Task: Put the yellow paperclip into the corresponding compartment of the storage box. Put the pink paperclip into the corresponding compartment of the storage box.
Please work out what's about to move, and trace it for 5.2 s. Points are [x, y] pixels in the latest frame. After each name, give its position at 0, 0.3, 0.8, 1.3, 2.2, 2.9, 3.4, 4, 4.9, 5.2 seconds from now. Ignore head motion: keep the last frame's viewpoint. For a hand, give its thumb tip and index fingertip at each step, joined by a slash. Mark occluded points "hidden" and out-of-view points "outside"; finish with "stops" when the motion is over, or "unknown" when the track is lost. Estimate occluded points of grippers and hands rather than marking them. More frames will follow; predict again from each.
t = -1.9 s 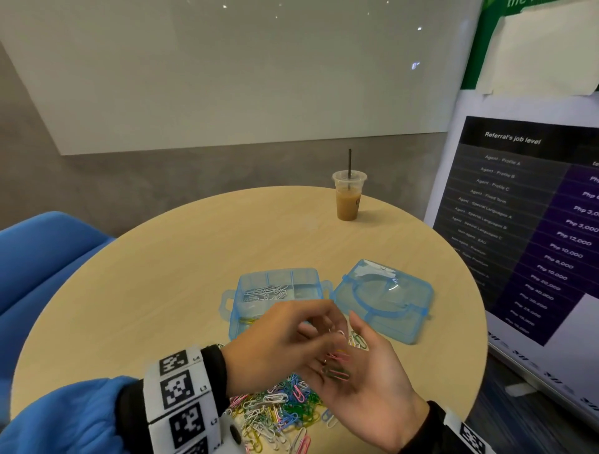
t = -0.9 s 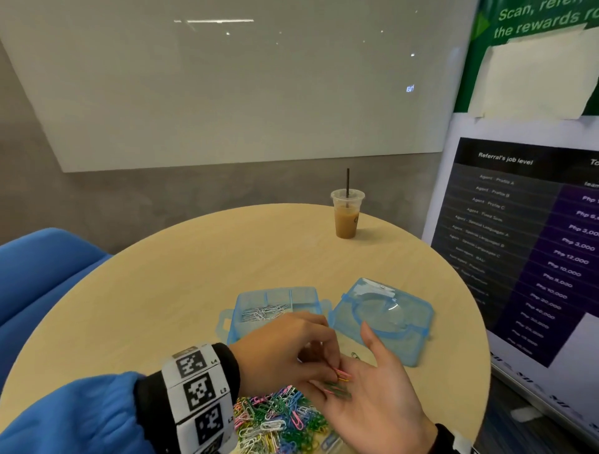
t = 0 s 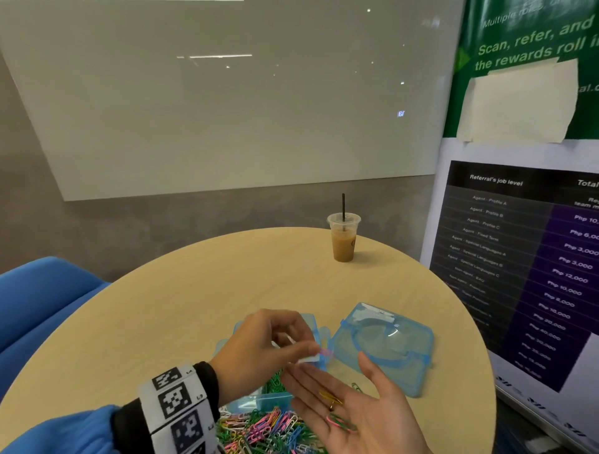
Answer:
pink paperclip: [325, 352] [319, 349] [311, 344] [304, 340] [304, 340] [304, 340] [304, 340] [304, 340] [304, 340] hidden
yellow paperclip: [329, 398] [340, 388] [344, 385] [246, 377] hidden hidden hidden hidden hidden hidden
green paperclip: [343, 423] [353, 412] [352, 408] [352, 411] [284, 372] hidden hidden hidden hidden hidden
white paperclip: hidden hidden hidden hidden [321, 376] [296, 307] hidden hidden hidden hidden
left hand: [322, 346]/[313, 351] [302, 302]/[304, 306] [342, 387]/[342, 378] [262, 341]/[264, 346] [317, 374]/[321, 376] [297, 311]/[296, 314] [266, 359]/[268, 358] [217, 453]/[226, 445] [266, 437]/[275, 422] [256, 371]/[287, 402]
right hand: [349, 347]/[293, 379] [361, 342]/[306, 364] [360, 333]/[306, 355] [369, 363]/[311, 361] [365, 350]/[308, 360] [383, 360]/[326, 351] [380, 333]/[342, 337] [322, 410]/[316, 399] [306, 417]/[301, 405] [293, 396]/[292, 381]

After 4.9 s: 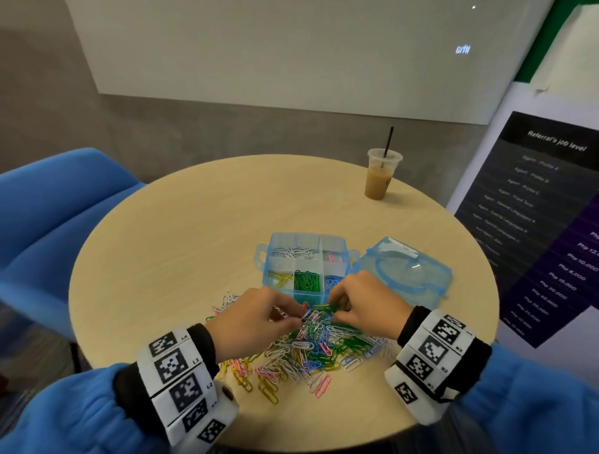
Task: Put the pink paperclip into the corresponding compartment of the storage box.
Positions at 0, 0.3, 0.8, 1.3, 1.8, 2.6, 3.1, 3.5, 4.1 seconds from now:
small bunch of green and blue paperclips: hidden [330, 285] [293, 300] [284, 297] [279, 297] [283, 301] [273, 295] [225, 267] [227, 270]
left hand: [302, 318]/[309, 311] [297, 270]/[319, 299] [297, 275]/[327, 282] [283, 268]/[319, 277] [282, 265]/[302, 270] [281, 271]/[317, 284] [267, 265]/[300, 275] [221, 244]/[249, 238] [223, 247]/[252, 243]
right hand: [332, 313]/[328, 305] [329, 294]/[327, 283] [311, 291]/[303, 283] [290, 292]/[291, 290] [283, 281]/[290, 282] [305, 235]/[304, 241] [305, 248]/[298, 249] [279, 266]/[277, 268] [262, 285]/[270, 275]

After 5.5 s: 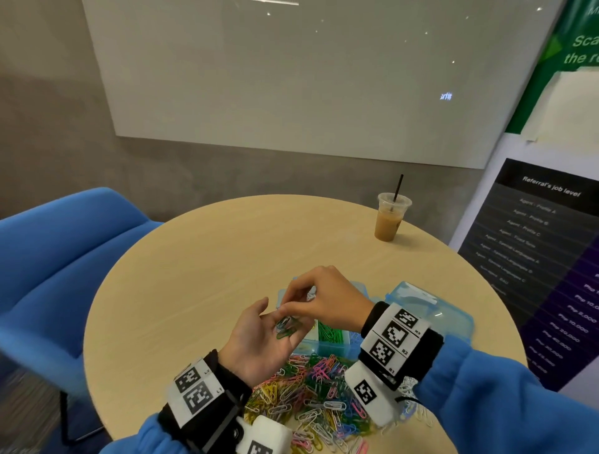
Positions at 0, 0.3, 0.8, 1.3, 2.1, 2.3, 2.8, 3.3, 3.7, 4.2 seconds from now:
white paperclip: hidden [287, 298] [290, 293] [294, 289] [296, 290] [294, 291] hidden hidden hidden hidden
left hand: [272, 295]/[311, 304] [285, 291]/[318, 302] [283, 292]/[314, 297] [293, 290]/[309, 295] [285, 292]/[298, 302] [289, 286]/[299, 305] [285, 291]/[290, 311] [280, 287]/[307, 300] [277, 286]/[327, 309] [293, 298]/[324, 308]
right hand: [279, 307]/[282, 310] [286, 291]/[288, 296] [285, 301]/[283, 304] [298, 282]/[291, 279] [304, 280]/[299, 278] [300, 282]/[297, 280] [316, 275]/[314, 278] [353, 293]/[353, 298] [315, 314]/[317, 314] [297, 327]/[300, 325]

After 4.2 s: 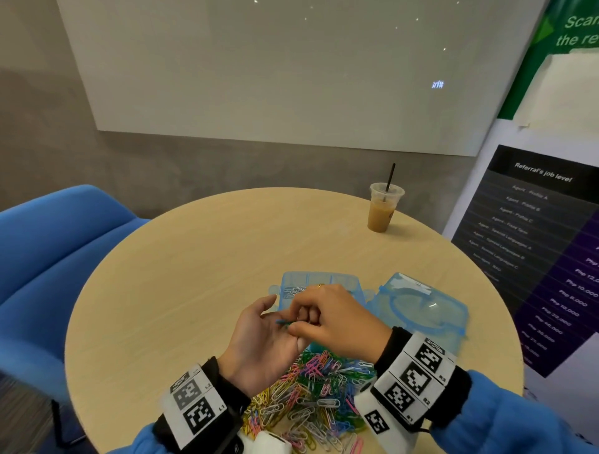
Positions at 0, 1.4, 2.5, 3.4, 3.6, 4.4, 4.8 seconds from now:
green paperclip: hidden hidden hidden [316, 327] [306, 334] [322, 311] [330, 298]
small bunch of white and green paperclips: hidden hidden hidden hidden [303, 347] [297, 343] [286, 337]
left hand: [282, 295]/[315, 303] [297, 296]/[307, 296] [288, 292]/[303, 295] [306, 302]/[343, 318] [302, 303]/[340, 318] [316, 313]/[335, 317] [305, 305]/[315, 310]
right hand: [287, 324]/[291, 322] [300, 304]/[301, 295] [369, 388]/[370, 371] [320, 338]/[325, 334] [314, 340]/[311, 334] [333, 313]/[329, 311] [342, 302]/[334, 298]

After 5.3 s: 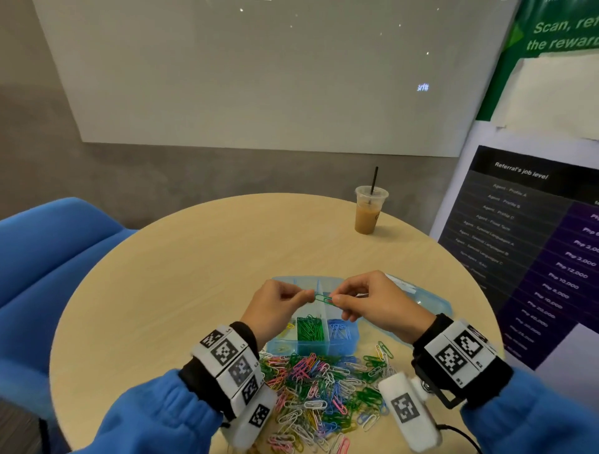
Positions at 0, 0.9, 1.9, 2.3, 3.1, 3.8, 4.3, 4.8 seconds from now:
small bunch of white and green paperclips: hidden hidden hidden [284, 347] [305, 369] [310, 359] [300, 359] [294, 355]
left hand: [316, 287]/[316, 303] [321, 290]/[327, 307] [286, 293]/[306, 300] [286, 312]/[305, 315] [306, 329]/[332, 339] [305, 328]/[337, 338] [289, 319]/[338, 335] [281, 324]/[329, 333]
right hand: [333, 296]/[332, 302] [338, 303]/[341, 293] [376, 367]/[380, 344] [363, 382]/[365, 364] [353, 337]/[362, 337] [324, 341]/[314, 334] [305, 359]/[293, 343] [296, 367]/[290, 367]

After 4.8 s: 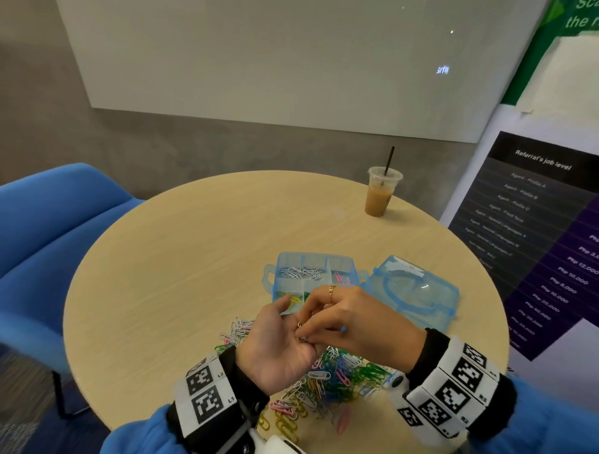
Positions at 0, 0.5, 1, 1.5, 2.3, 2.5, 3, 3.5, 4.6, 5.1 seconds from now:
small bunch of white and green paperclips: [300, 327] [295, 321] [289, 316] [282, 303] [286, 297] [286, 298] [277, 301] [280, 292] [274, 298] [277, 297]
left hand: [288, 296]/[337, 308] [293, 298]/[338, 308] [288, 293]/[321, 296] [257, 273]/[304, 285] [270, 280]/[303, 283] [277, 279]/[289, 280] [277, 285]/[304, 281] [265, 272]/[306, 282] [274, 274]/[303, 274] [264, 267]/[290, 281]
right hand: [304, 337]/[297, 337] [302, 331]/[291, 333] [309, 276]/[304, 270] [291, 257]/[287, 249] [292, 298]/[292, 297] [286, 295]/[292, 294] [305, 260]/[310, 265] [285, 303]/[284, 302] [277, 285]/[280, 286] [313, 246]/[319, 238]

